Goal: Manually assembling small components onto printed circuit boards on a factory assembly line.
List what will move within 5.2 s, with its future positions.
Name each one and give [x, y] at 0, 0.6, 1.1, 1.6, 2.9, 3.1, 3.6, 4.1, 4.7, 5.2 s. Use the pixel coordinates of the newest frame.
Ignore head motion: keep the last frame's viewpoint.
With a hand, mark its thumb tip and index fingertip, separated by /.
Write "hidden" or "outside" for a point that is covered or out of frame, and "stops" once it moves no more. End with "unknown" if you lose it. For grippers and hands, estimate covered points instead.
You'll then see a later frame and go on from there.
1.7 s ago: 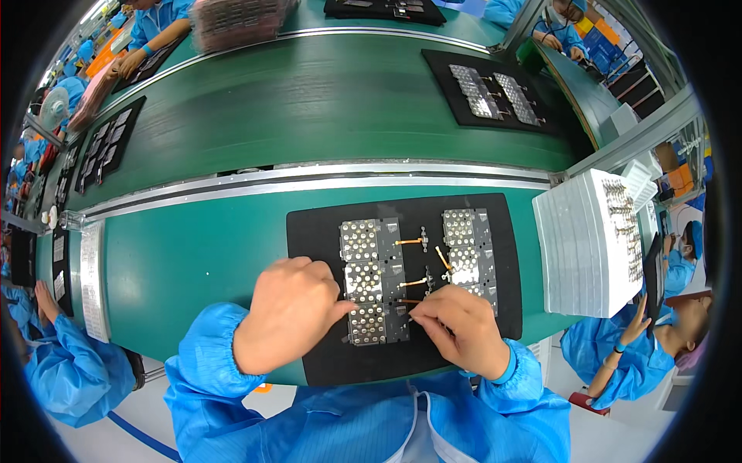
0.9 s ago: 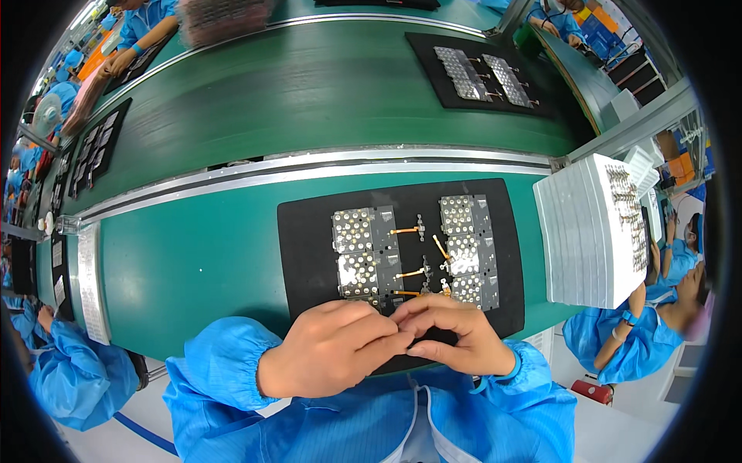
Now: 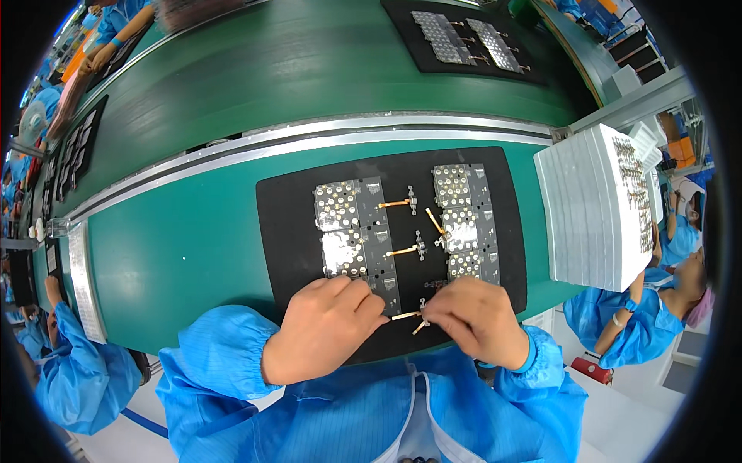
orange flex cable with metal contacts: [412, 314] [408, 314] [408, 315] [407, 315] hidden hidden hidden hidden [418, 297] [418, 297]
orange flex cable with metal contacts: hidden hidden hidden hidden [428, 319] [431, 304] [438, 316] [440, 296] [443, 295] [487, 260]
left hand: [377, 322]/[375, 309] [377, 331]/[390, 306] [385, 329]/[389, 308] [391, 333]/[391, 305] [402, 323]/[415, 290] [424, 310]/[427, 292] [427, 323]/[429, 308] [407, 303]/[425, 287] [394, 282]/[407, 268] [449, 269]/[469, 247]
right hand: [430, 318]/[427, 311] [412, 302]/[412, 298] [410, 302]/[412, 297] [411, 301]/[412, 297] [432, 322]/[433, 316] [426, 311]/[427, 304] [440, 309]/[421, 310] [433, 308]/[435, 297] [438, 301]/[441, 289] [476, 269]/[479, 263]

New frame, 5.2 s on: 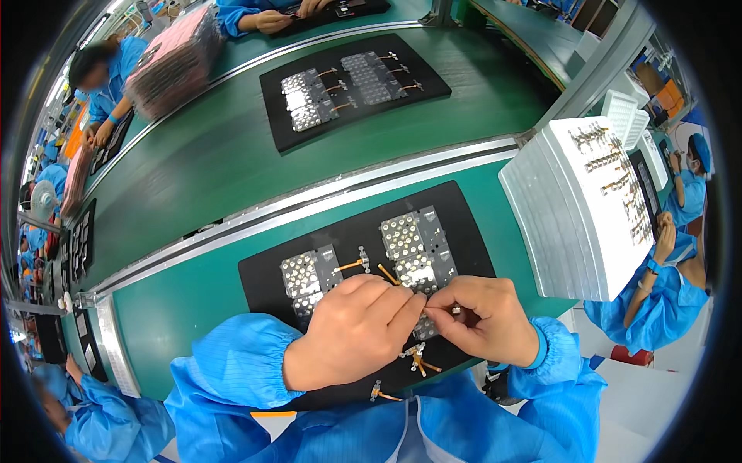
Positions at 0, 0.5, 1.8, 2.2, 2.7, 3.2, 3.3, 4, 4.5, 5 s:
orange flex cable with metal contacts: [431, 308] [449, 228] [451, 232] [451, 232] [450, 232] [452, 224] stops
orange flex cable with metal contacts: [384, 395] [384, 395] [384, 395] [384, 395] [384, 395] [384, 395] [384, 395] [390, 383] [407, 356] [410, 342]
orange flex cable with metal contacts: [429, 365] [429, 365] [429, 365] [429, 365] [429, 365] [429, 365] [429, 365] [521, 287] [527, 279] [527, 279]
orange flex cable with metal contacts: [419, 363] [419, 363] [419, 363] [419, 363] [419, 363] [419, 363] [419, 363] [519, 295] stops
left hand: [403, 318]/[417, 296] [421, 259]/[428, 233] [416, 278]/[434, 244] [416, 279]/[435, 244] [422, 281]/[434, 238] [414, 273]/[428, 232] [410, 291]/[422, 251] [385, 386]/[381, 383] [406, 368]/[403, 358] [402, 352]/[406, 338]
right hand: [431, 313]/[431, 308] [449, 233]/[452, 233] [444, 237]/[449, 235] [445, 238]/[450, 236] [443, 238]/[450, 234] [458, 329]/[444, 308] [450, 357]/[425, 342] [509, 293]/[516, 272] [415, 366]/[408, 353] [415, 349]/[412, 343]

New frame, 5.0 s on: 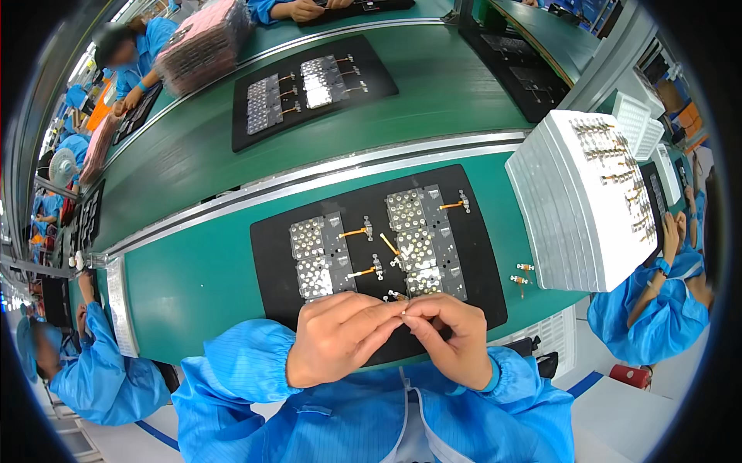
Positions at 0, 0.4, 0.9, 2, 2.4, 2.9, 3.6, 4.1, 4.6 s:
orange flex cable with metal contacts: [403, 314] [399, 317] [400, 329] [428, 308] [452, 264] [460, 248] [463, 245] stops
left hand: [394, 322]/[398, 306] [384, 322]/[392, 305] [393, 338]/[394, 328] [416, 334]/[426, 316] [431, 280]/[440, 261] [429, 291]/[449, 260] [430, 282]/[449, 255] [435, 291]/[452, 253] [421, 273]/[436, 244]
right hand: [407, 321]/[405, 314] [406, 323]/[407, 315] [417, 337]/[408, 326] [432, 329]/[435, 310] [460, 268]/[462, 263] [463, 254]/[466, 249] [463, 253]/[466, 247] [463, 254]/[466, 248] [468, 250]/[471, 240]

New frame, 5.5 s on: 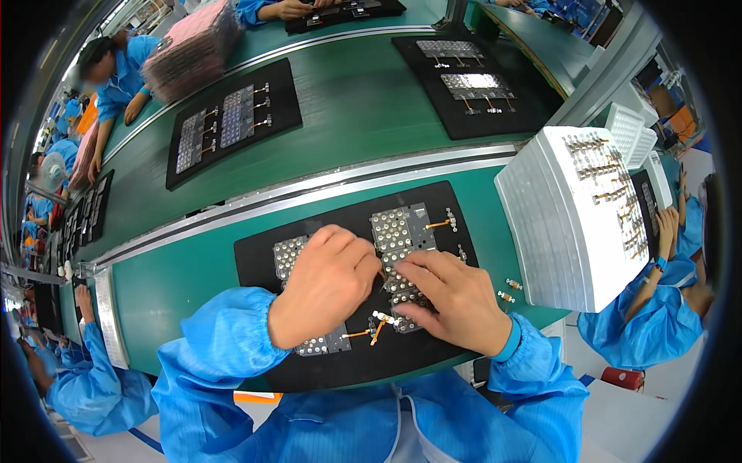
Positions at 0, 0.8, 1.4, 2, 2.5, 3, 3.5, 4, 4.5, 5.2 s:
orange flex cable with metal contacts: [384, 274] [406, 299] [404, 306] [402, 321] [435, 337] [458, 305] [457, 306] [457, 307] [460, 307] [463, 300]
left hand: [368, 279]/[371, 269] [390, 307]/[394, 292] [390, 315]/[396, 298] [390, 331]/[390, 319] [412, 341]/[416, 331] [416, 339]/[436, 316] [416, 340]/[441, 315] [415, 342]/[440, 314] [423, 334]/[442, 306] [322, 283]/[328, 257]
right hand: [401, 307]/[401, 274] [414, 309]/[412, 302] [411, 310]/[408, 303] [420, 331]/[409, 317] [431, 344]/[433, 334] [460, 307]/[460, 304] [459, 309]/[458, 305] [459, 310]/[459, 305] [460, 310]/[458, 305] [397, 352]/[376, 332]

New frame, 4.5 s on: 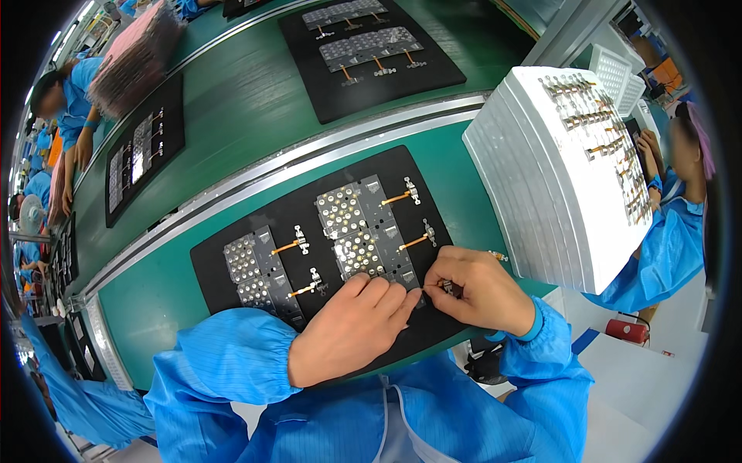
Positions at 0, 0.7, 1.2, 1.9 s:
left hand: [396, 322]/[414, 289] [271, 286]/[270, 258] [216, 314]/[198, 292] [216, 310]/[214, 291]
right hand: [435, 292]/[433, 286] [370, 344]/[342, 327] [402, 332]/[386, 318] [358, 337]/[342, 321]

